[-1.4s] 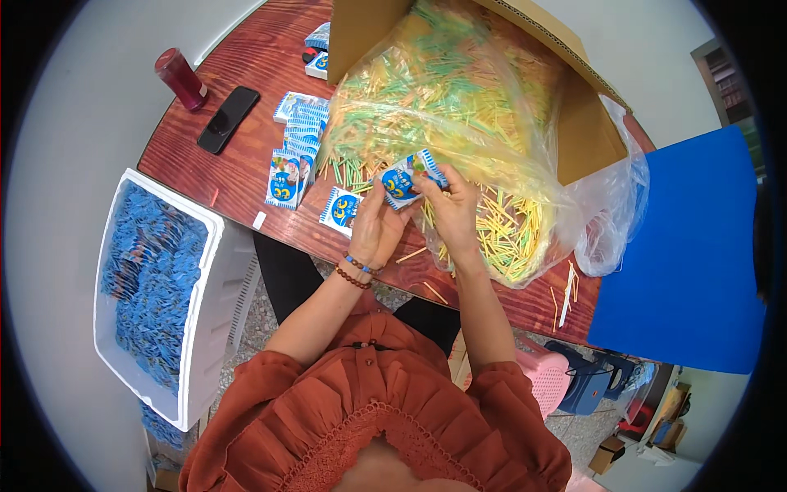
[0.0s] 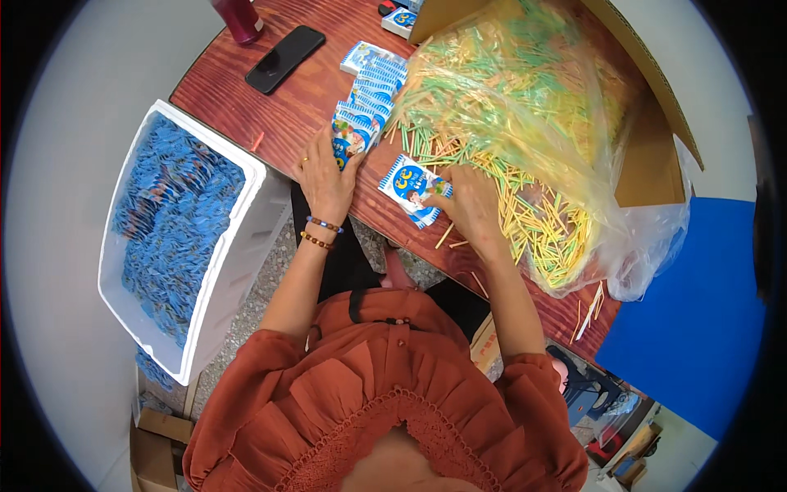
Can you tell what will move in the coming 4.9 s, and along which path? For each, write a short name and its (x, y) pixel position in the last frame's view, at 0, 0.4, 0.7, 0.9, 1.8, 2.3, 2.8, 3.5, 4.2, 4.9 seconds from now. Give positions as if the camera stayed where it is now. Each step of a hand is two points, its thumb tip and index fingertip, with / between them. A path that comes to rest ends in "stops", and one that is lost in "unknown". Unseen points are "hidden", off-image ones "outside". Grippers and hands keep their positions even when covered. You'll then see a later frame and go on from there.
blue and white candy packet: (413, 184) (435, 178) (442, 183) (465, 197) (475, 209) (477, 211) (477, 217) (473, 217) (482, 229) (479, 226)
left hand: (358, 155)/(327, 124) (376, 156)/(352, 125) (442, 179)/(434, 169) (460, 185)/(459, 184) (458, 185)/(462, 187) (471, 195)/(475, 191) (468, 193)/(471, 201) (461, 191)/(468, 205) (469, 203)/(474, 215) (465, 202)/(474, 213)
right hand: (434, 191)/(448, 175) (463, 177)/(461, 177) (466, 187)/(467, 183) (481, 197)/(482, 192) (510, 241)/(518, 226) (492, 237)/(490, 221) (491, 240)/(492, 227) (487, 241)/(489, 230) (575, 196)/(580, 202) (577, 204)/(571, 201)

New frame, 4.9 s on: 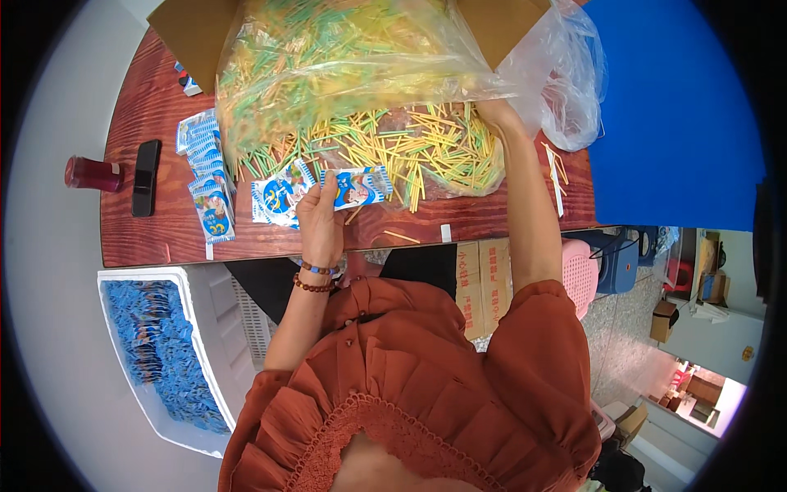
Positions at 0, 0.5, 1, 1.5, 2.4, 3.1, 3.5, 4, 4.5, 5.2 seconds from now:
blue and white candy packet: (357, 187) (360, 181) (359, 179) (362, 176) (365, 168) (367, 169) (360, 165) (360, 165) (355, 164) (364, 153)
bunch of yellow candy straws: hidden (461, 120) (448, 127) (463, 123) (451, 149) (422, 146) (416, 136) (415, 130) (409, 126) (406, 146)
left hand: (327, 178)/(343, 180) (335, 173)/(350, 172) (334, 171)/(348, 173) (338, 169)/(353, 173) (338, 160)/(357, 166) (343, 163)/(357, 166) (336, 159)/(347, 160) (333, 159)/(344, 160) (328, 159)/(338, 168) (337, 146)/(352, 146)
right hand: (457, 90)/(452, 93) (451, 119)/(442, 115) (438, 129)/(430, 125) (454, 124)/(447, 118) (460, 137)/(443, 121) (417, 137)/(395, 125) (412, 123)/(388, 112) (412, 113)/(396, 108) (406, 111)/(394, 101) (403, 139)/(391, 111)

